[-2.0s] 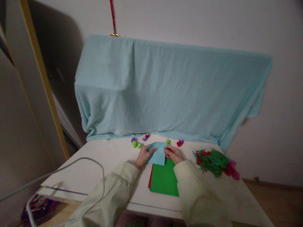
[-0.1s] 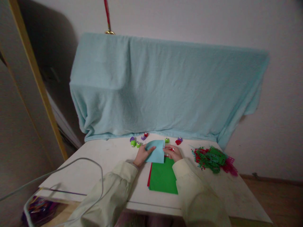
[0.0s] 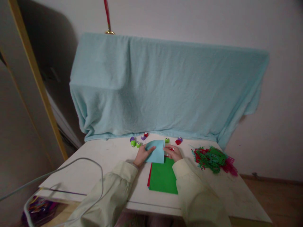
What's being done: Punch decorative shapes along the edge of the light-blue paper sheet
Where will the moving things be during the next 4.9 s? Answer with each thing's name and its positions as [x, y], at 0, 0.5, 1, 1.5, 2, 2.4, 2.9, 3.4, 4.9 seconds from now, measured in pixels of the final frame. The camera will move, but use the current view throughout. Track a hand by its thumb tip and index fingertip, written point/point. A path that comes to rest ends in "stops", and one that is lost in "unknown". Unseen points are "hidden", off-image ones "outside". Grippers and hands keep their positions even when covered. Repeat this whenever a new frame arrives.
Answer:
right hand: [164, 148]/[164, 148] [164, 148]/[165, 148] [166, 146]/[165, 147] [163, 149]/[165, 151] [163, 149]/[164, 147] [161, 151]/[160, 148] stops

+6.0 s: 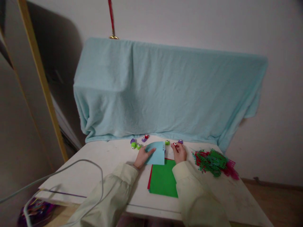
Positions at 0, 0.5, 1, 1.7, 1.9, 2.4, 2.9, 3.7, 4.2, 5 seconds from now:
light-blue paper sheet: [156, 153] [156, 154] [153, 157] [153, 158] [153, 158] [153, 158] [155, 160] stops
red craft punch: [175, 145] [173, 147] [165, 150] [166, 150] [165, 150] [165, 150] [164, 152] [162, 153] [164, 151] [169, 153]
left hand: [155, 149]/[154, 150] [155, 149]/[154, 144] [162, 157]/[165, 153] [162, 159]/[167, 152] [162, 159]/[168, 152] [162, 159]/[167, 152] [159, 153]/[162, 149] [159, 153]/[161, 152] stops
right hand: [173, 145]/[174, 144] [176, 143]/[174, 146] [168, 146]/[164, 146] [168, 147]/[164, 146] [168, 147]/[164, 146] [168, 147]/[164, 147] [167, 148]/[163, 148] [164, 150]/[161, 151] [166, 148]/[164, 149] [162, 152]/[163, 152]

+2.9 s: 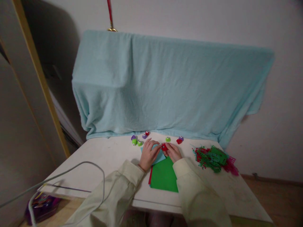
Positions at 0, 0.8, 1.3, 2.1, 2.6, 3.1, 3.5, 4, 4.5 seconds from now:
red craft punch: [164, 148] [163, 149] [164, 147] [170, 149] [169, 150] [169, 150] [172, 149] [165, 155] [164, 155]
left hand: [159, 149]/[162, 146] [160, 149]/[162, 148] [160, 150]/[162, 148] [161, 149]/[161, 150] [161, 149]/[161, 150] [158, 146]/[160, 148] [154, 145]/[156, 145] stops
right hand: [167, 144]/[164, 145] [164, 147]/[162, 147] [167, 144]/[164, 145] [163, 149]/[163, 149] [162, 150]/[164, 149] [162, 150]/[164, 150] [165, 149]/[166, 149] [159, 159]/[159, 155] [159, 158]/[160, 157]

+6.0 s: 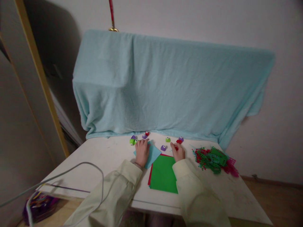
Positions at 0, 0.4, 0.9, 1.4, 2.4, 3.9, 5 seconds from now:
light-blue paper sheet: [151, 154] [155, 159] [159, 147] stops
red craft punch: [176, 148] [168, 152] [173, 149] [174, 148] [173, 144] [170, 145] [169, 146]
left hand: [150, 145]/[150, 140] [156, 147]/[159, 139] [157, 143]/[156, 142] [157, 145]/[156, 148] stops
right hand: [172, 144]/[172, 147] [160, 152]/[161, 151] [167, 146]/[168, 147] [175, 143]/[170, 143] [175, 141]/[174, 140] [171, 143]/[170, 143] [169, 143]/[169, 143]

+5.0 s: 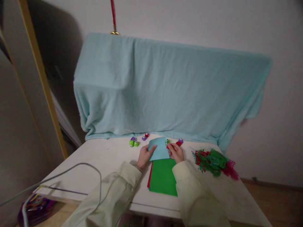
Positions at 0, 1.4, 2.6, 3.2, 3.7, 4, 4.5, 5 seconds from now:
red craft punch: [169, 148] [166, 149] [168, 149] [168, 148] [172, 147] [177, 146] [179, 146] [182, 147]
right hand: [169, 145]/[169, 144] [164, 153]/[164, 149] [164, 151]/[165, 149] [165, 149]/[166, 146] [174, 143]/[171, 146] [178, 142]/[176, 143] [181, 142]/[177, 148] [188, 142]/[178, 146]

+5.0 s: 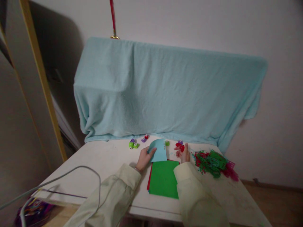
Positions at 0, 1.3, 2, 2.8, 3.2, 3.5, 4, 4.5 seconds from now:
red craft punch: [182, 148] [168, 150] [168, 151] [168, 149] [167, 149] [167, 150] stops
right hand: [187, 143]/[178, 147] [165, 151]/[165, 152] [164, 152]/[164, 153] [168, 147]/[167, 150] [169, 146]/[167, 150] [168, 147]/[167, 150] [167, 148]/[166, 150] [163, 152]/[164, 153]

